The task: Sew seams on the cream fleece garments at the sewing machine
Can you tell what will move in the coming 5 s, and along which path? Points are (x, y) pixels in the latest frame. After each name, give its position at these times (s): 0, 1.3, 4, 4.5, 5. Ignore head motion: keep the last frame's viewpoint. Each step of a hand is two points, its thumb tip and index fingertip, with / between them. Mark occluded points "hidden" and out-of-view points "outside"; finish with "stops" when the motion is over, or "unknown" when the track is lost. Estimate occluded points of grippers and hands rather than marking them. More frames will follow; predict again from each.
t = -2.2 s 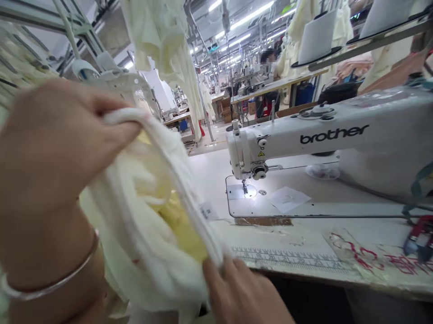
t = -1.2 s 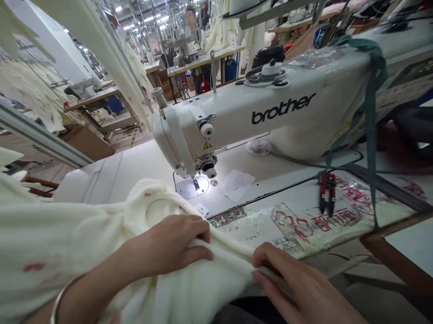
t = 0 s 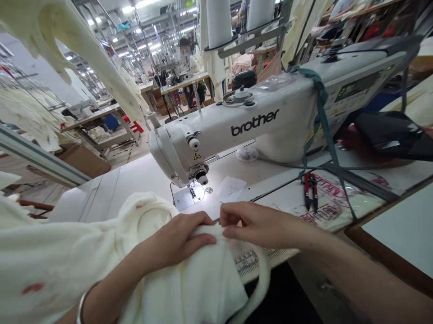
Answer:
cream fleece garment: (122, 257) (110, 256) (110, 242) (93, 258) (99, 253)
left hand: (214, 239)/(212, 231) (207, 228)/(204, 231) (186, 194)/(183, 200) (183, 227)/(194, 229) (192, 229)/(197, 235)
right hand: (228, 234)/(229, 232) (216, 229)/(218, 229) unknown

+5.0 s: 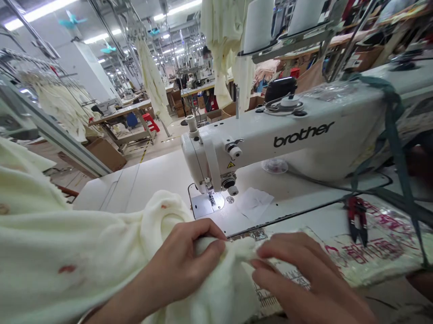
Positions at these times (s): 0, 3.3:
cream fleece garment: (129, 252) (131, 233)
left hand: (222, 242)/(225, 249) (207, 198)/(209, 196)
right hand: (278, 273)/(255, 272) (231, 200)/(225, 200)

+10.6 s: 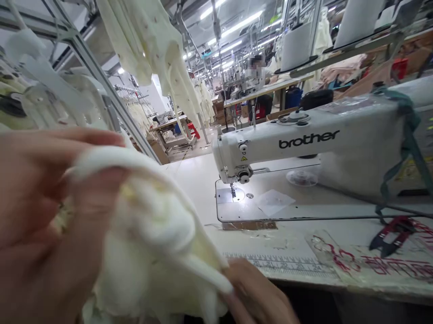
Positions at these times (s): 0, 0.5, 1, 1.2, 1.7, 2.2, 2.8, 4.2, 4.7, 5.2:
cream fleece garment: (149, 243) (165, 210) (178, 200) (179, 206) (182, 201) (183, 202) (184, 203) (176, 201) (176, 201) (172, 207)
right hand: (226, 292)/(215, 292) (249, 219)/(246, 223) unknown

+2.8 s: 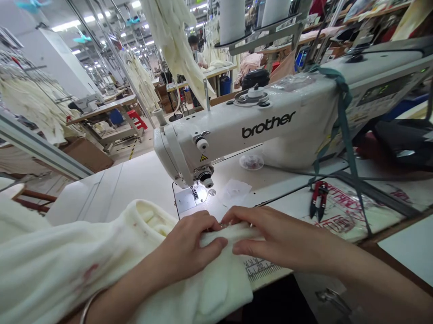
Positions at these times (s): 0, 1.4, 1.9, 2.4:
cream fleece garment: (122, 257) (114, 242) (114, 241) (110, 251)
left hand: (222, 240)/(220, 241) (192, 199)/(188, 206) (190, 195)/(192, 196) (189, 193)/(189, 196)
right hand: (238, 240)/(227, 230) (203, 197)/(199, 194) (207, 191)/(204, 191) unknown

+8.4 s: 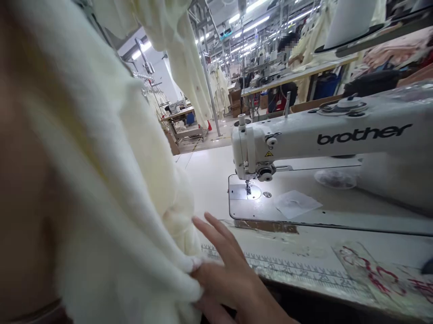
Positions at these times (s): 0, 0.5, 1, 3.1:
cream fleece garment: (118, 189) (177, 200) (191, 193) (190, 188)
right hand: (206, 292)/(196, 290) (270, 226)/(264, 226) unknown

